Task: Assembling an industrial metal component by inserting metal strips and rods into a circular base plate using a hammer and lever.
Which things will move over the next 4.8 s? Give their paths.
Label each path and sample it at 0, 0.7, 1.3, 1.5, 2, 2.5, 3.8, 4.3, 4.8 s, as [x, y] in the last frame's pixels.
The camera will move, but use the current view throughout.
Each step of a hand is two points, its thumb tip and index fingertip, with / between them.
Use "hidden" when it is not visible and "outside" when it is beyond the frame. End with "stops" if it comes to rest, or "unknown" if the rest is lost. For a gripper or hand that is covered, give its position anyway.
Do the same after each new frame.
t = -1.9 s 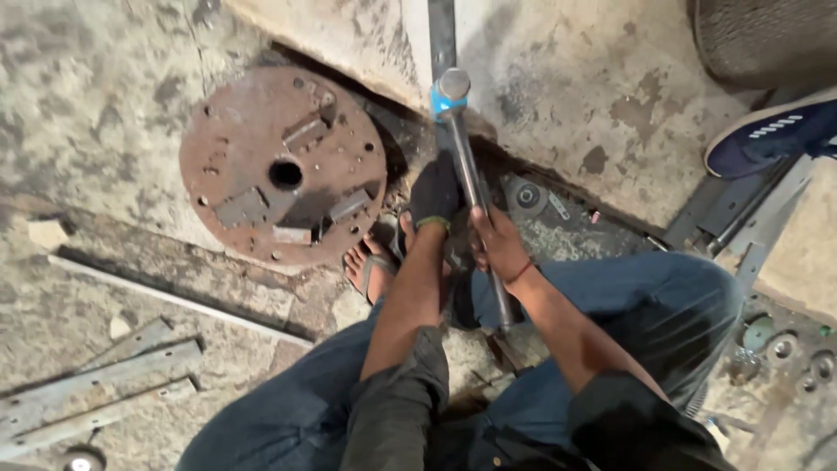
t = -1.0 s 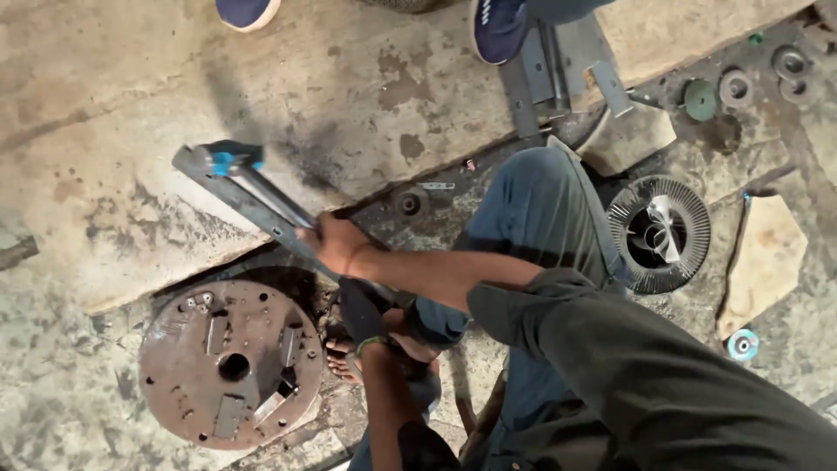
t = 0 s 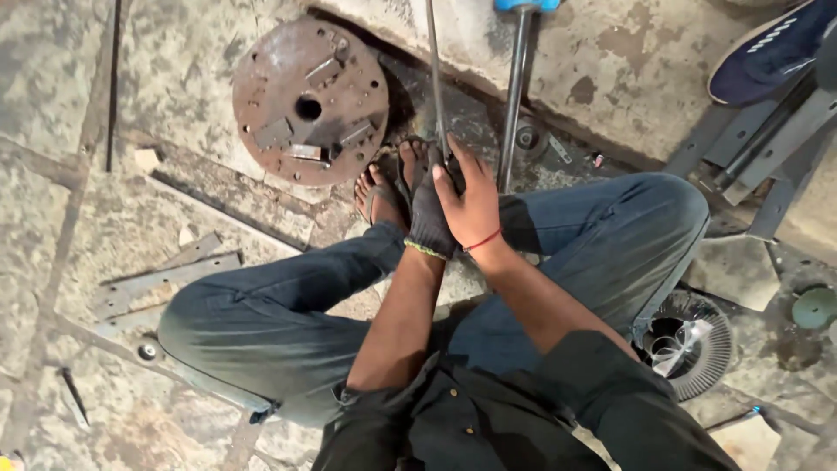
flat metal strip with holes: [435, 72] [468, 69] [386, 117] [371, 171] [257, 233] [153, 289] stops
left hand: [450, 162]/[441, 149] [489, 198]/[471, 159] [452, 210]/[434, 196] [449, 223]/[442, 213] [429, 302]/[436, 268] [362, 308]/[363, 282] [248, 336]/[244, 306] [241, 363]/[239, 319] [367, 256]/[362, 240]
right hand: [436, 170]/[451, 136] [465, 156]/[476, 147] [443, 190]/[435, 177] [462, 181]/[463, 168] [477, 168]/[481, 146] [541, 156]/[539, 119] [397, 263]/[360, 202] [469, 261]/[433, 221] unknown

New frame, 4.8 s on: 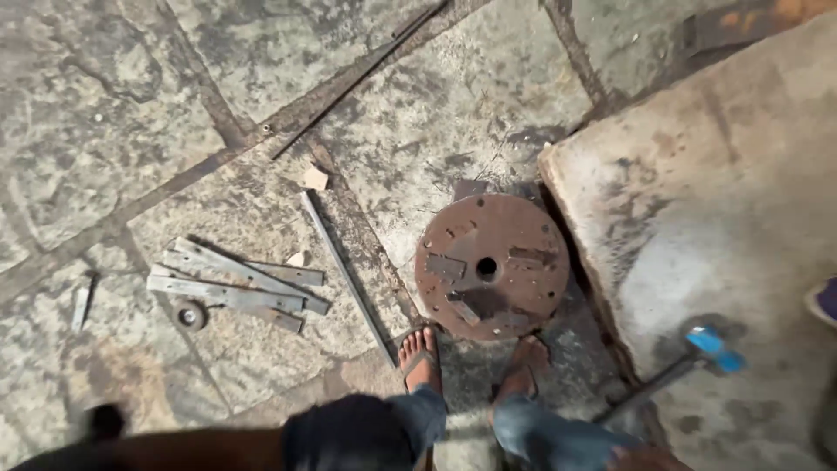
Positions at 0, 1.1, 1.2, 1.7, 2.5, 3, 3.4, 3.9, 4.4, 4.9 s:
left hand: [426, 376]/[429, 356] outside outside outside outside outside outside outside outside [721, 422]/[721, 403]

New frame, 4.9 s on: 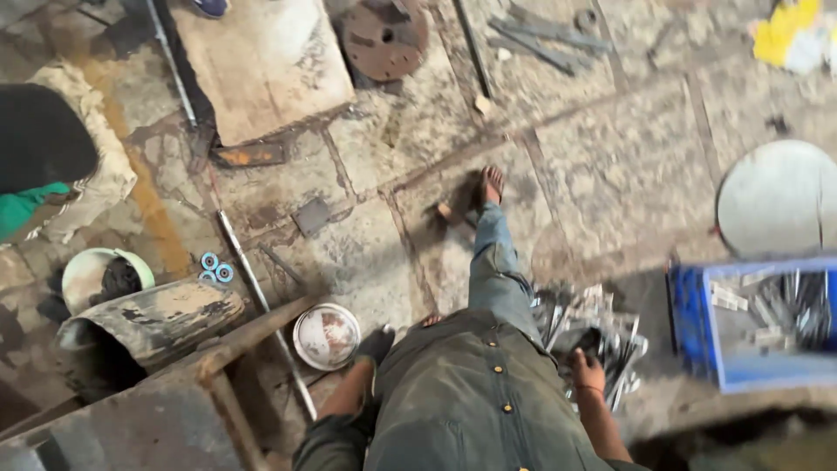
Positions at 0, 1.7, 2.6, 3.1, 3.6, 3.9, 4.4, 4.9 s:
left hand: [392, 323]/[385, 330] [417, 216]/[416, 214] [459, 130]/[454, 122] [434, 166]/[436, 146] [422, 193]/[426, 196] [437, 189]/[437, 191] [444, 182]/[449, 189] [417, 183]/[427, 186]
right hand: [577, 347]/[575, 352] [182, 171]/[174, 176] unknown

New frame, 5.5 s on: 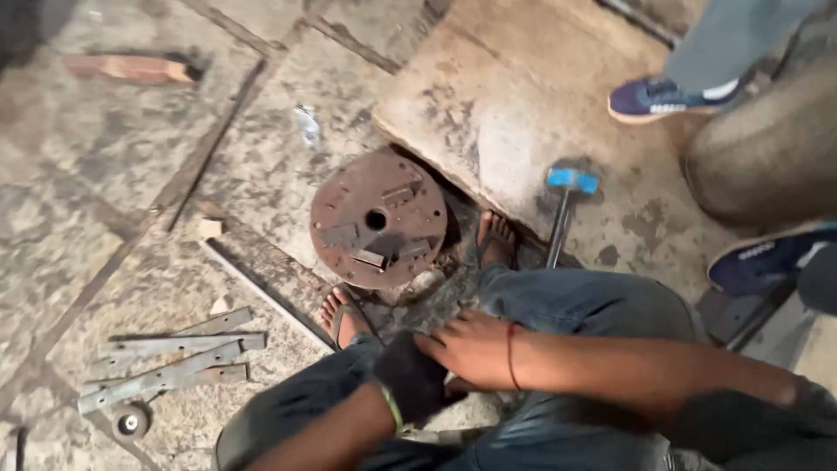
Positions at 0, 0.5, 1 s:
right hand: [455, 383]/[420, 332] [552, 286]/[561, 190] [750, 337]/[794, 351]

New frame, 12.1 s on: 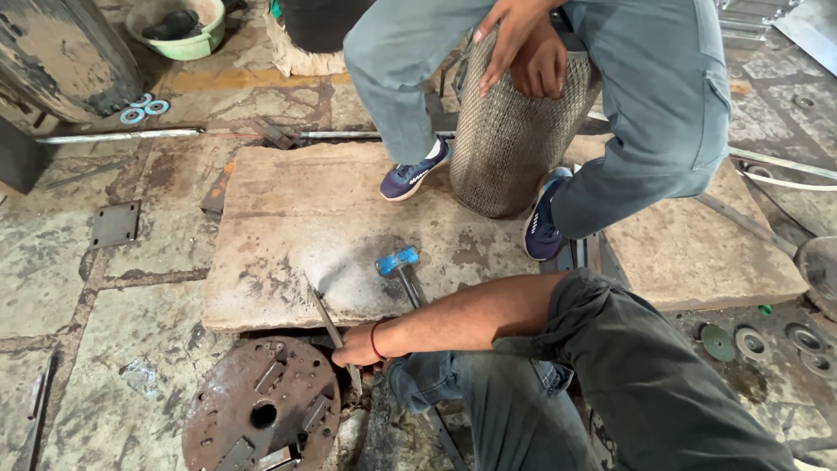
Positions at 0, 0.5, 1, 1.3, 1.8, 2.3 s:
flat dark gray metal strip: [332, 330] [332, 338] [336, 351] [330, 362] [322, 385] [332, 401]
right hand: [336, 363]/[352, 370] [335, 365]/[351, 374] [344, 379]/[354, 380] [343, 377]/[344, 392] [352, 396]/[354, 408] [369, 408]/[373, 411]

